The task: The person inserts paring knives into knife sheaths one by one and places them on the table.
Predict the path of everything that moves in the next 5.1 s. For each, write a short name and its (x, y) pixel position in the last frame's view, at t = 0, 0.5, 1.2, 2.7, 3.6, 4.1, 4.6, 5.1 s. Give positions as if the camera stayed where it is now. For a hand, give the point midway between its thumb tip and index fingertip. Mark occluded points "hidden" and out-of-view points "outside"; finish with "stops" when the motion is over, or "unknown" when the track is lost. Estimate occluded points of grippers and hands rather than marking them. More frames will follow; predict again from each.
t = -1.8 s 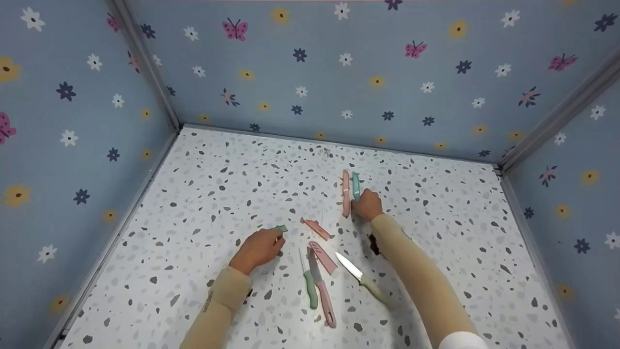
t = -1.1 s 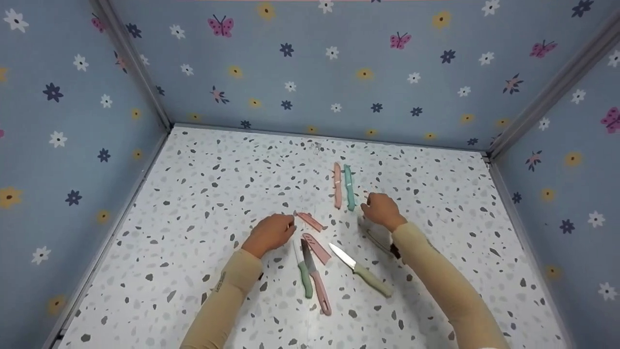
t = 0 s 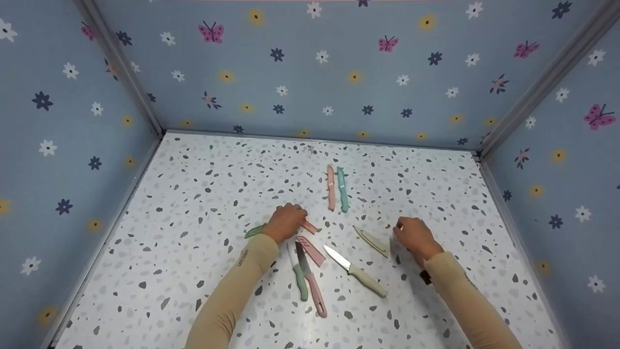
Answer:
salmon-pink knife sheath: (307, 225) (307, 226) (305, 224) (285, 222) (300, 220) (309, 222) (316, 225) (319, 226)
salmon-handled paring knife with white blade: (412, 253) (412, 253) (413, 248) (410, 247) (393, 228) (380, 228) (366, 225) (358, 226)
left hand: (297, 215) (296, 218) (294, 219) (276, 216) (292, 217) (300, 220) (306, 222) (308, 224)
right hand: (388, 224) (400, 226) (408, 229) (404, 246) (380, 225) (372, 226) (358, 224) (350, 225)

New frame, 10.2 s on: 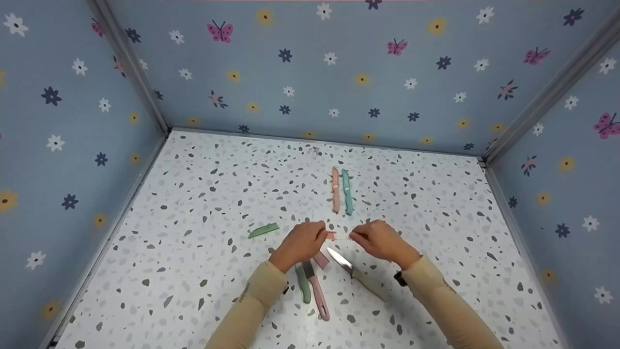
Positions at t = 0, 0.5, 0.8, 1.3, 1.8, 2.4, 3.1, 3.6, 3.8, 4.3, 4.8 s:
salmon-pink knife sheath: (328, 235) (329, 235) (331, 237) (333, 237) (333, 238) (333, 237) (335, 236) (333, 232) (335, 230) (352, 209) (368, 199)
salmon-handled paring knife with white blade: (353, 235) (352, 235) (352, 237) (348, 237) (348, 237) (348, 237) (346, 237) (351, 233) (354, 232) (369, 217) (382, 208)
left hand: (317, 232) (319, 232) (320, 235) (324, 234) (324, 234) (324, 233) (323, 232) (314, 230) (311, 229) (291, 226) (281, 229)
right hand: (346, 234) (344, 235) (343, 237) (340, 236) (341, 236) (340, 235) (338, 235) (342, 230) (346, 228) (363, 217) (376, 209)

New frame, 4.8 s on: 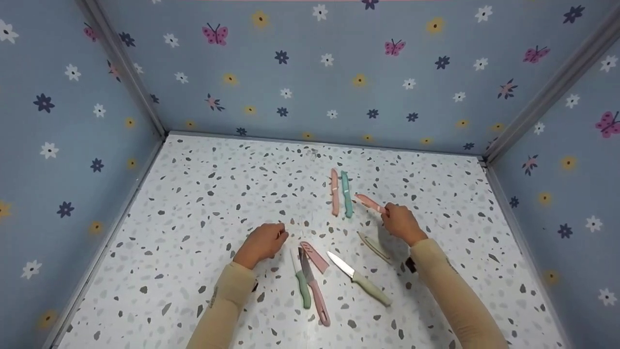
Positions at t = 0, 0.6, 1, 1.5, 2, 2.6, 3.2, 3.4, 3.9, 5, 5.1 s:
salmon-pink knife sheath: (367, 202) (368, 196) (363, 193) (359, 188) (356, 186) stops
salmon-handled paring knife with white blade: (382, 210) (378, 205) (372, 204) (364, 200) (360, 197) stops
left hand: (280, 233) (275, 236) (276, 237) (273, 238) (270, 238) (267, 235) (264, 233) (266, 232) (280, 236) (310, 249) (309, 249)
right hand: (376, 211) (374, 203) (367, 203) (358, 200) (354, 198) (352, 196) (355, 196) (355, 198) (354, 211) (366, 232) (366, 232)

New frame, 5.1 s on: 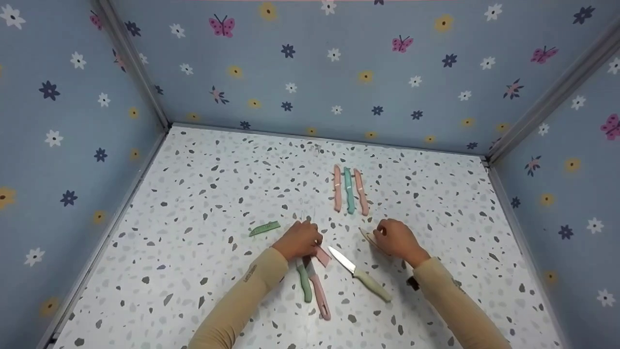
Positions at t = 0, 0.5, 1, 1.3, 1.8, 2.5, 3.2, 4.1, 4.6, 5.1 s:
wide dusty-pink slotted sheath: (320, 254) (321, 249) (312, 232) (295, 222) (287, 221) (285, 222) (284, 219) (299, 220) (307, 222) (310, 222)
dusty-pink-handled knife with steel blade: (316, 279) (316, 279) (316, 279) (316, 279) (316, 279) (319, 277) (325, 275) (361, 233) (364, 229) (365, 229)
left hand: (311, 244) (315, 243) (305, 228) (290, 219) (282, 217) (282, 217) (280, 214) (291, 217) (298, 219) (301, 220)
right hand: (368, 228) (367, 232) (351, 239) (334, 253) (315, 275) (315, 274) (318, 271) (350, 227) (353, 223) (355, 225)

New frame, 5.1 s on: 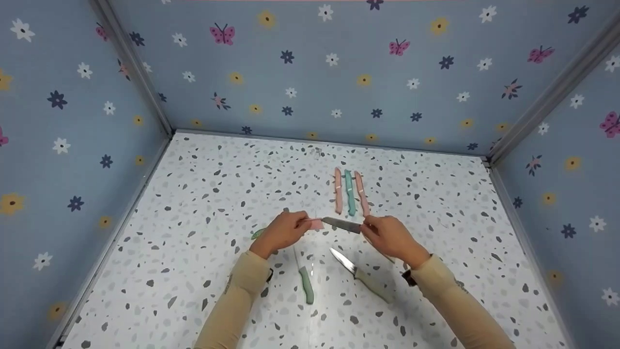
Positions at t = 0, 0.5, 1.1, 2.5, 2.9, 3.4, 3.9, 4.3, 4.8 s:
wide dusty-pink slotted sheath: (311, 224) (311, 225) (314, 228) (323, 235) (325, 237) (331, 238) stops
dusty-pink-handled knife with steel blade: (365, 230) (367, 232) (367, 237) (365, 240) (361, 240) (358, 240) (356, 240) (354, 239) (351, 239)
left hand: (302, 222) (301, 222) (304, 225) (313, 230) (314, 232) (320, 234) stops
right hand: (355, 226) (357, 228) (357, 232) (354, 236) (352, 236) (348, 237) (347, 236) stops

